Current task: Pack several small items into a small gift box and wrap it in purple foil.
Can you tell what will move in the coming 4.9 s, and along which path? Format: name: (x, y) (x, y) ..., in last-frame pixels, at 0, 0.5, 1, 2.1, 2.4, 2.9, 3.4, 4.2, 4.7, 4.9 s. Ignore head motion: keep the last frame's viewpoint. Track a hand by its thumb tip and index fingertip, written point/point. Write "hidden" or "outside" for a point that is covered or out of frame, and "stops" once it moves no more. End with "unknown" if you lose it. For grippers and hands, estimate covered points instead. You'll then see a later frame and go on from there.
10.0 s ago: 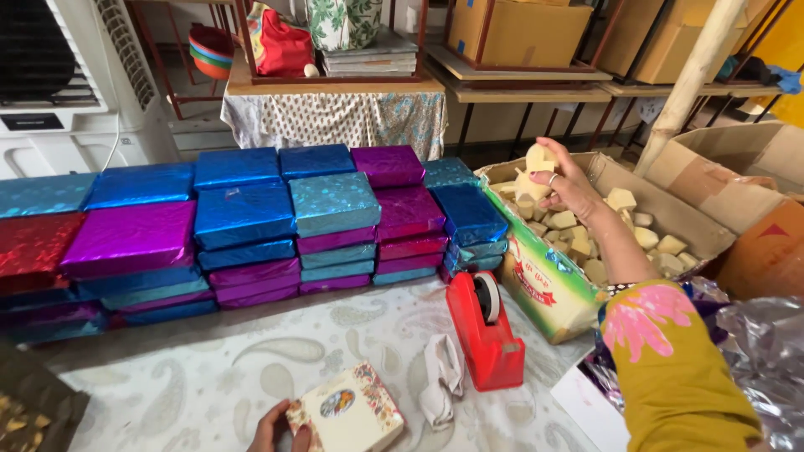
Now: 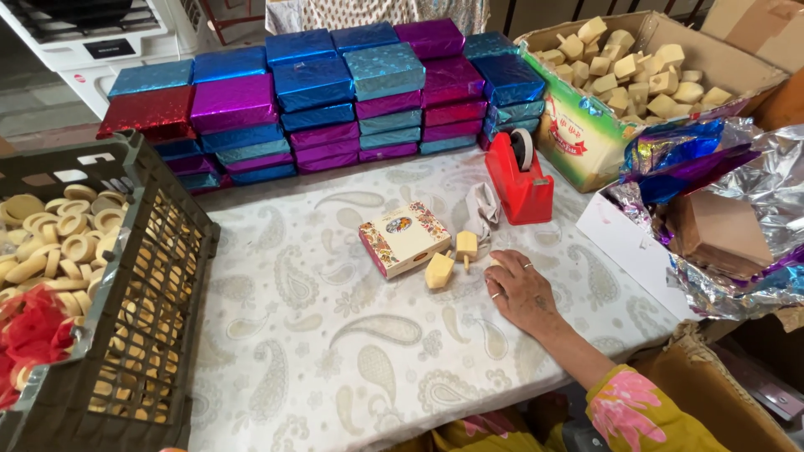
right hand: (491, 282)/(490, 275) (492, 281)/(492, 273) (490, 281)/(489, 272) (486, 263)/(483, 252) (470, 234)/(469, 229) (455, 222)/(463, 199) (432, 282)/(427, 229) (434, 262)/(442, 216) stops

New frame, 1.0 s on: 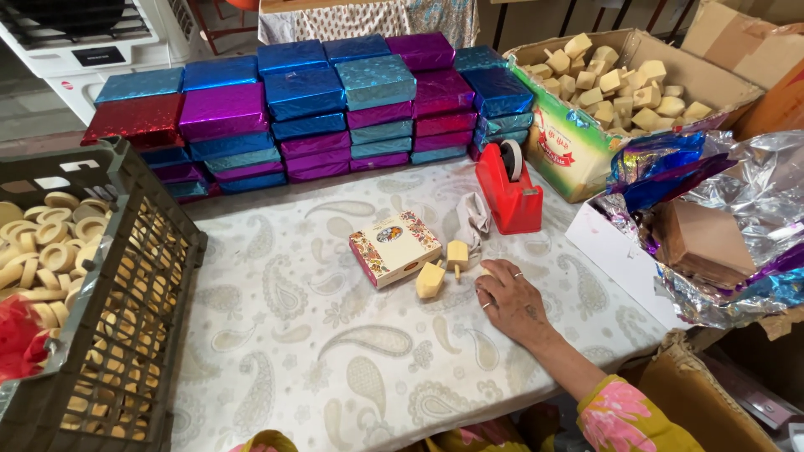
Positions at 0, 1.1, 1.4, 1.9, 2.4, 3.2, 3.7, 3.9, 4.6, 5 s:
floral gift box lid: (394, 247) (401, 248) (399, 250) (402, 254) (405, 255) (384, 243) (394, 243) (388, 242) (309, 220) (318, 192)
right hand: (482, 292)/(481, 284) (478, 274)/(475, 263) (462, 245)/(461, 239) (447, 234)/(456, 210) (424, 293)/(419, 240) (426, 273)/(435, 227) (430, 267)/(436, 221) (427, 269)/(433, 226) (424, 270)/(425, 237) (442, 242)/(444, 222)

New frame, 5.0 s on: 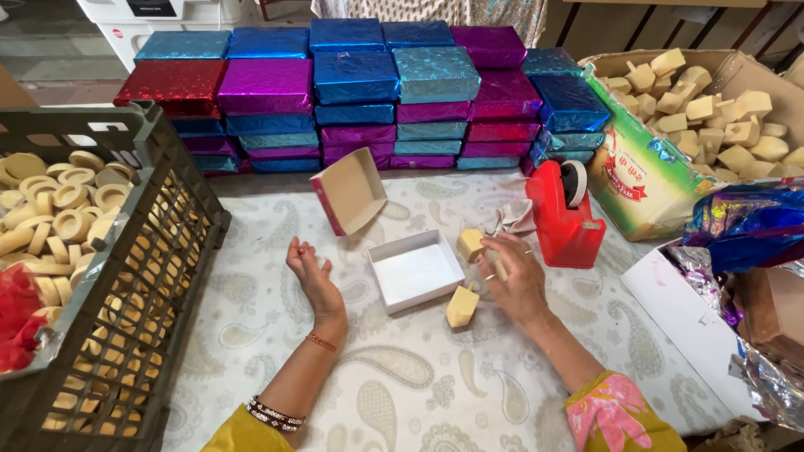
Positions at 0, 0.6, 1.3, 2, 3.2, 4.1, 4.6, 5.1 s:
floral gift box lid: (349, 191) (351, 216) stops
white gift box base: (416, 270) (417, 272) (437, 284) (433, 283) (428, 274) (425, 276) (432, 274) (430, 269)
wooden spinning top: (471, 245) (472, 245) (465, 247) (427, 291) (416, 291) (420, 286) stops
left hand: (300, 252)/(300, 238) (390, 274)/(370, 243) (406, 284)/(395, 255) (419, 302)/(415, 271) (425, 308)/(414, 280) (402, 284)/(390, 248) (420, 314)/(409, 258) (424, 302)/(409, 278)
right hand: (476, 265)/(481, 242) (486, 268)/(487, 247) (494, 258)/(499, 251) (450, 300)/(450, 290) (457, 333)/(450, 295) (459, 297)/(471, 285) (442, 320)/(433, 295) (469, 282)/(468, 271)

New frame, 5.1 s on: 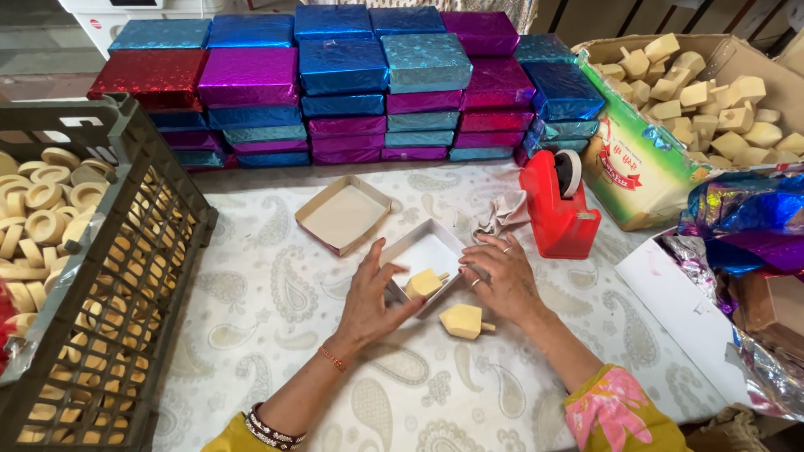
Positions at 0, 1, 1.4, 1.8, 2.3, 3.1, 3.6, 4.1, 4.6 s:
white gift box base: (425, 264) (444, 265) (436, 272) (440, 273) (424, 264) (442, 281) (444, 281) stops
wooden spinning top: (425, 284) (427, 299) (449, 267) (456, 260) (465, 261) stops
wooden spinning top: (461, 321) (461, 321) (461, 321) (461, 321) (461, 321) (436, 278) (433, 289) (438, 273) (438, 273)
left hand: (418, 297)/(403, 273) (432, 330)/(429, 263) (431, 332)/(427, 263) (434, 335)/(433, 268) (422, 309)/(393, 241) (445, 325)/(414, 256) (444, 332)/(420, 261) (443, 332)/(416, 260) (437, 327)/(409, 251)
right hand: (464, 276)/(463, 265) (437, 315)/(435, 283) (451, 280)/(464, 260) (454, 277)/(469, 263) (455, 304)/(459, 287) (447, 294)/(456, 270) (442, 302)/(452, 285) (470, 266)/(483, 264) (497, 270)/(501, 249)

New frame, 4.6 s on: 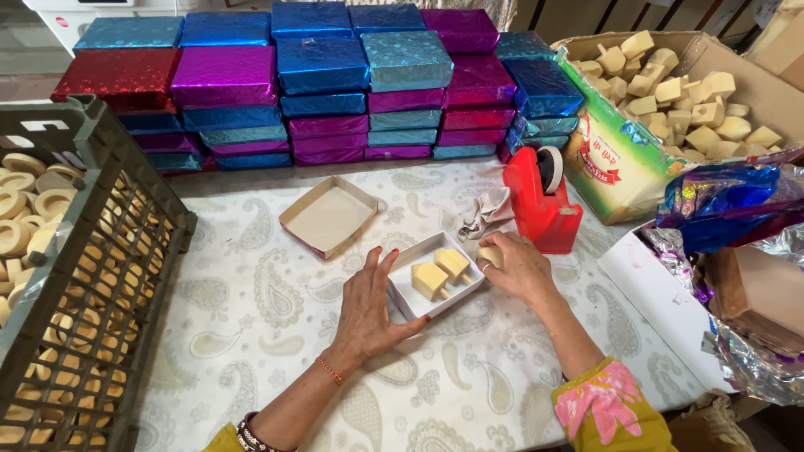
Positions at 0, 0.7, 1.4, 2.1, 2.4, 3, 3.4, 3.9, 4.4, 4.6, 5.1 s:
floral gift box lid: (329, 217) (329, 217) (329, 217) (329, 217) (329, 217) (329, 217) (329, 217) (329, 217) (329, 217) (329, 217) (349, 227)
wooden spinning top: (490, 257) (432, 286) (414, 287) (414, 290) (413, 288) (411, 285) (407, 279) stops
left hand: (425, 324)/(393, 249) (426, 326)/(402, 253) (424, 323)/(400, 254) (418, 311)/(399, 258) (420, 307)/(400, 257) (414, 305)/(400, 259) (415, 303)/(396, 266) (409, 298)/(393, 267) (388, 277)/(375, 243) (350, 264)/(331, 230) (334, 254)/(333, 250)
right hand: (482, 264)/(486, 243) (428, 292)/(437, 278) (415, 305)/(427, 297) (429, 297)/(429, 290) (426, 297)/(425, 291) (425, 298)/(423, 290) (426, 298)/(423, 288) (461, 253)/(461, 243) (459, 255)/(459, 250) (459, 256)/(457, 251) (462, 252)/(464, 235)

